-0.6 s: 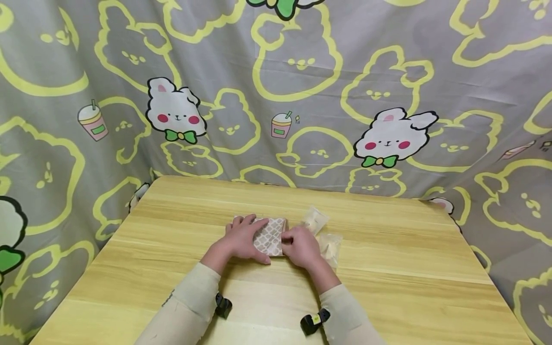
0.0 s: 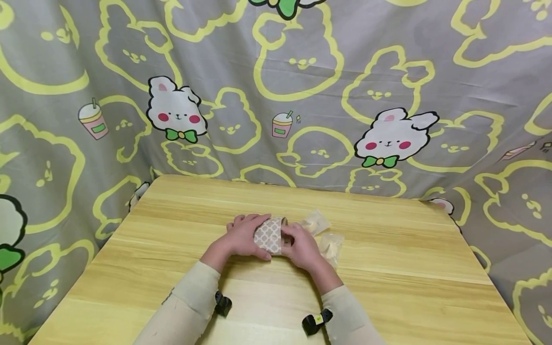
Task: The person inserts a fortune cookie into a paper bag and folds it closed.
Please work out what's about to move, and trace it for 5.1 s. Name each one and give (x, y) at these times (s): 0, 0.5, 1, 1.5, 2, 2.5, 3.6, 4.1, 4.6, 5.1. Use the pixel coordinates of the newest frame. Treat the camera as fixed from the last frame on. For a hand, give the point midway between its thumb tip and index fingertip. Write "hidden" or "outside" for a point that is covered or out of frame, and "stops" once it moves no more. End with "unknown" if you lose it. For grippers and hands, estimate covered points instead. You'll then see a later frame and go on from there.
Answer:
fortune cookie in clear wrapper: (330, 249) (330, 249) (330, 249) (330, 249) (330, 249) (335, 250) (325, 243) (300, 240) (292, 239) (289, 237)
right hand: (278, 241) (283, 233) (302, 229) (331, 240) (339, 249) (339, 253) (329, 250) (306, 246) (296, 243) (295, 241)

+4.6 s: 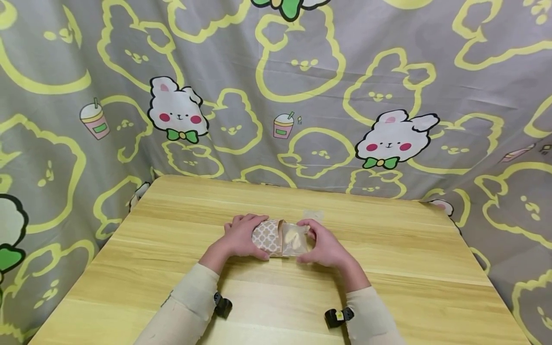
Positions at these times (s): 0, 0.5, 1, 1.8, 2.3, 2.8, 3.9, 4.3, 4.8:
fortune cookie in clear wrapper: (295, 240) (292, 237) (289, 238) (285, 238) (282, 238) hidden hidden hidden hidden
right hand: (297, 244) (296, 242) (289, 241) (295, 246) (287, 249) (278, 249) (317, 230) (319, 227) (317, 222)

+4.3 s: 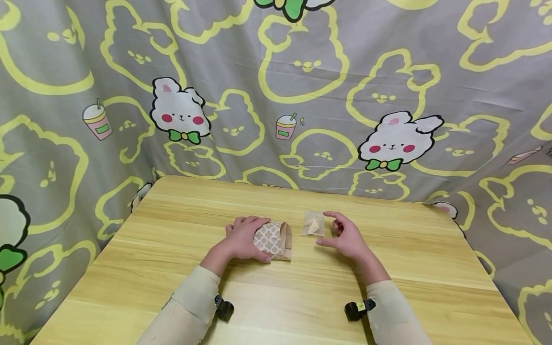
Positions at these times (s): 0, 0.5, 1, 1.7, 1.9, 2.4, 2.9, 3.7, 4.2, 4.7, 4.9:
fortune cookie in clear wrapper: (314, 224) (314, 224) (314, 224) (314, 226) (313, 227) (313, 229) (309, 236) (299, 242) (292, 239) (288, 240) (287, 240)
right hand: (321, 229) (320, 224) (320, 224) (318, 228) (318, 230) (317, 232) (314, 240) (304, 244) (297, 241) (289, 241) (294, 240)

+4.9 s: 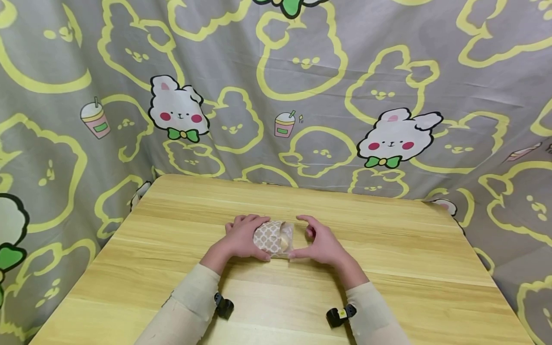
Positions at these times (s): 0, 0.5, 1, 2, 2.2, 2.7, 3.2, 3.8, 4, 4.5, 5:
patterned brown paper bag: (261, 238) (261, 237) (262, 237) (263, 238) (263, 245) (277, 249) (285, 242) (293, 234) (294, 235) (291, 240) (291, 243)
right hand: (293, 238) (294, 252) (285, 252) (287, 243) (296, 237) (302, 233) (305, 226) (306, 230) (303, 231) (303, 234) (303, 236)

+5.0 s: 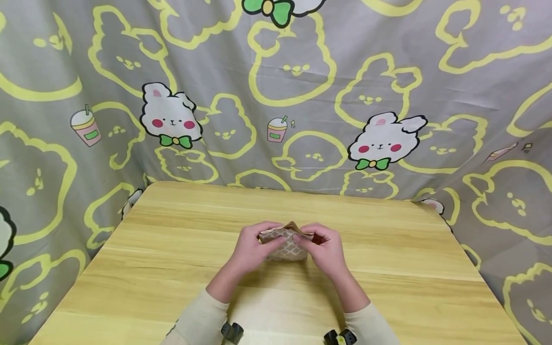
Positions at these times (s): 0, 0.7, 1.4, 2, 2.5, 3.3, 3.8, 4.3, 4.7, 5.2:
patterned brown paper bag: (286, 245) (288, 253) (289, 251) (287, 252) (287, 257) (286, 260) (286, 263) (285, 265) (281, 256) (283, 255)
left hand: (286, 235) (289, 237) (287, 237) (285, 232) (280, 226) (278, 238) (285, 235) (282, 234) (275, 230) (277, 231)
right hand: (298, 237) (294, 239) (299, 238) (301, 235) (304, 227) (301, 234) (297, 235) (303, 237) (315, 232) (300, 236)

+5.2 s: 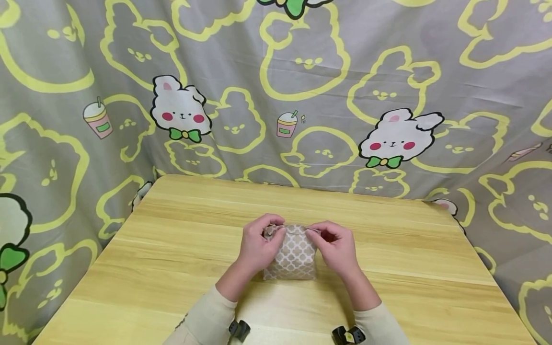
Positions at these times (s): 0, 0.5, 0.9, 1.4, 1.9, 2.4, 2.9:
left hand: (285, 228) (292, 233) (282, 232) (276, 229) (270, 226) (277, 236) (280, 242)
right hand: (309, 234) (305, 236) (311, 232) (316, 228) (306, 244) stops

